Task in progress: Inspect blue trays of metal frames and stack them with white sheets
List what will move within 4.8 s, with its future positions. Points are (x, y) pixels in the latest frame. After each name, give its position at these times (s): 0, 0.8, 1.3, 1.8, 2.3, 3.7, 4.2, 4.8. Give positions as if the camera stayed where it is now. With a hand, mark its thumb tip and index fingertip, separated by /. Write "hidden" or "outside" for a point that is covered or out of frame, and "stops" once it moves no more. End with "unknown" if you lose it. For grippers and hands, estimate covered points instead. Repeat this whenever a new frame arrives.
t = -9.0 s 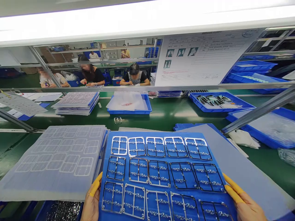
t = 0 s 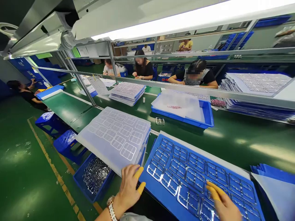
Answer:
translucent white sheet: (116, 135) (110, 132) (109, 132) (103, 130) (93, 122) (279, 191) (204, 170) (227, 179)
left hand: (141, 180)/(143, 167) (126, 164)/(131, 164) (126, 168)/(131, 170) (122, 158)/(124, 158) (76, 144)/(84, 147) (163, 127)/(167, 120) (153, 154)/(155, 150) (164, 136)/(164, 128)
right hand: (210, 186)/(206, 183) (139, 152)/(139, 159) (139, 151)/(139, 159) (122, 142)/(126, 149) (105, 116)/(108, 119) outside outside outside

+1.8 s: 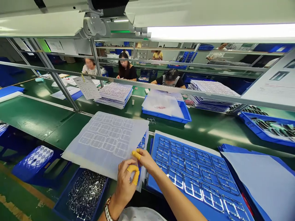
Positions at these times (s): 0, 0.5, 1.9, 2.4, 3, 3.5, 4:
translucent white sheet: (108, 141) (97, 134) (281, 167) (205, 161) (233, 165) (216, 157) (200, 167)
left hand: (134, 170)/(138, 169) (64, 167)/(75, 168) (172, 128)/(173, 121) (157, 156)/(156, 150) (169, 136)/(165, 129) (157, 151)/(155, 147) (149, 162)/(149, 158)
right hand: (131, 151)/(135, 157) (112, 124)/(113, 127) outside (252, 195)/(253, 199) (273, 166)/(268, 164) (258, 191)/(257, 183) (244, 198)/(242, 192)

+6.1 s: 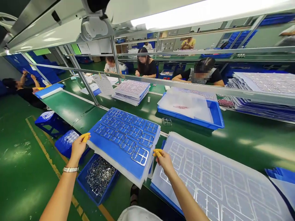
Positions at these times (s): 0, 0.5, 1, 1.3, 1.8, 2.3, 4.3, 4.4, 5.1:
translucent white sheet: (212, 183) (212, 183) (212, 183) (212, 183) (212, 183) (212, 183) (222, 207) (223, 205) (221, 201)
left hand: (87, 135)/(89, 133) (96, 124)/(96, 125) (96, 122)/(97, 124) (96, 123)/(95, 125) (94, 126)/(95, 127) (95, 127)/(95, 126) (179, 175)/(176, 160) (184, 176)/(182, 162) (181, 175)/(180, 162)
right hand: (155, 150)/(153, 151) (153, 150)/(153, 150) (151, 147)/(152, 148) (154, 145)/(152, 147) (154, 146)/(153, 145) (156, 141)/(155, 140) unknown

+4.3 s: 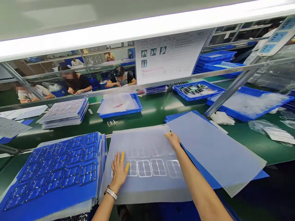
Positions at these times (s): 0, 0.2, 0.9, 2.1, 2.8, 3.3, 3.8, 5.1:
translucent white sheet: (147, 163) (149, 160) (153, 154) (65, 156) stops
blue tray of metal frames: (55, 172) (55, 172) (55, 172) (71, 168) (82, 166) (74, 169) (75, 166) (109, 155)
left hand: (126, 162)/(123, 152) (130, 160)/(126, 150) (130, 160)/(127, 152) outside (11, 198)/(17, 193) (13, 192)/(16, 191) (9, 191)/(14, 188) (47, 171)/(50, 167)

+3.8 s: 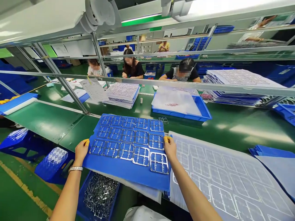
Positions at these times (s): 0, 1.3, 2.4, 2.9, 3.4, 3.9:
blue tray of metal frames: (128, 146) (164, 154) (198, 183) (197, 183) (201, 186) (208, 191)
left hand: (88, 141)/(89, 140) (116, 142)/(116, 139) (143, 152)/(142, 148) (144, 153)/(143, 149) (146, 156)/(145, 150) (149, 157)/(149, 152)

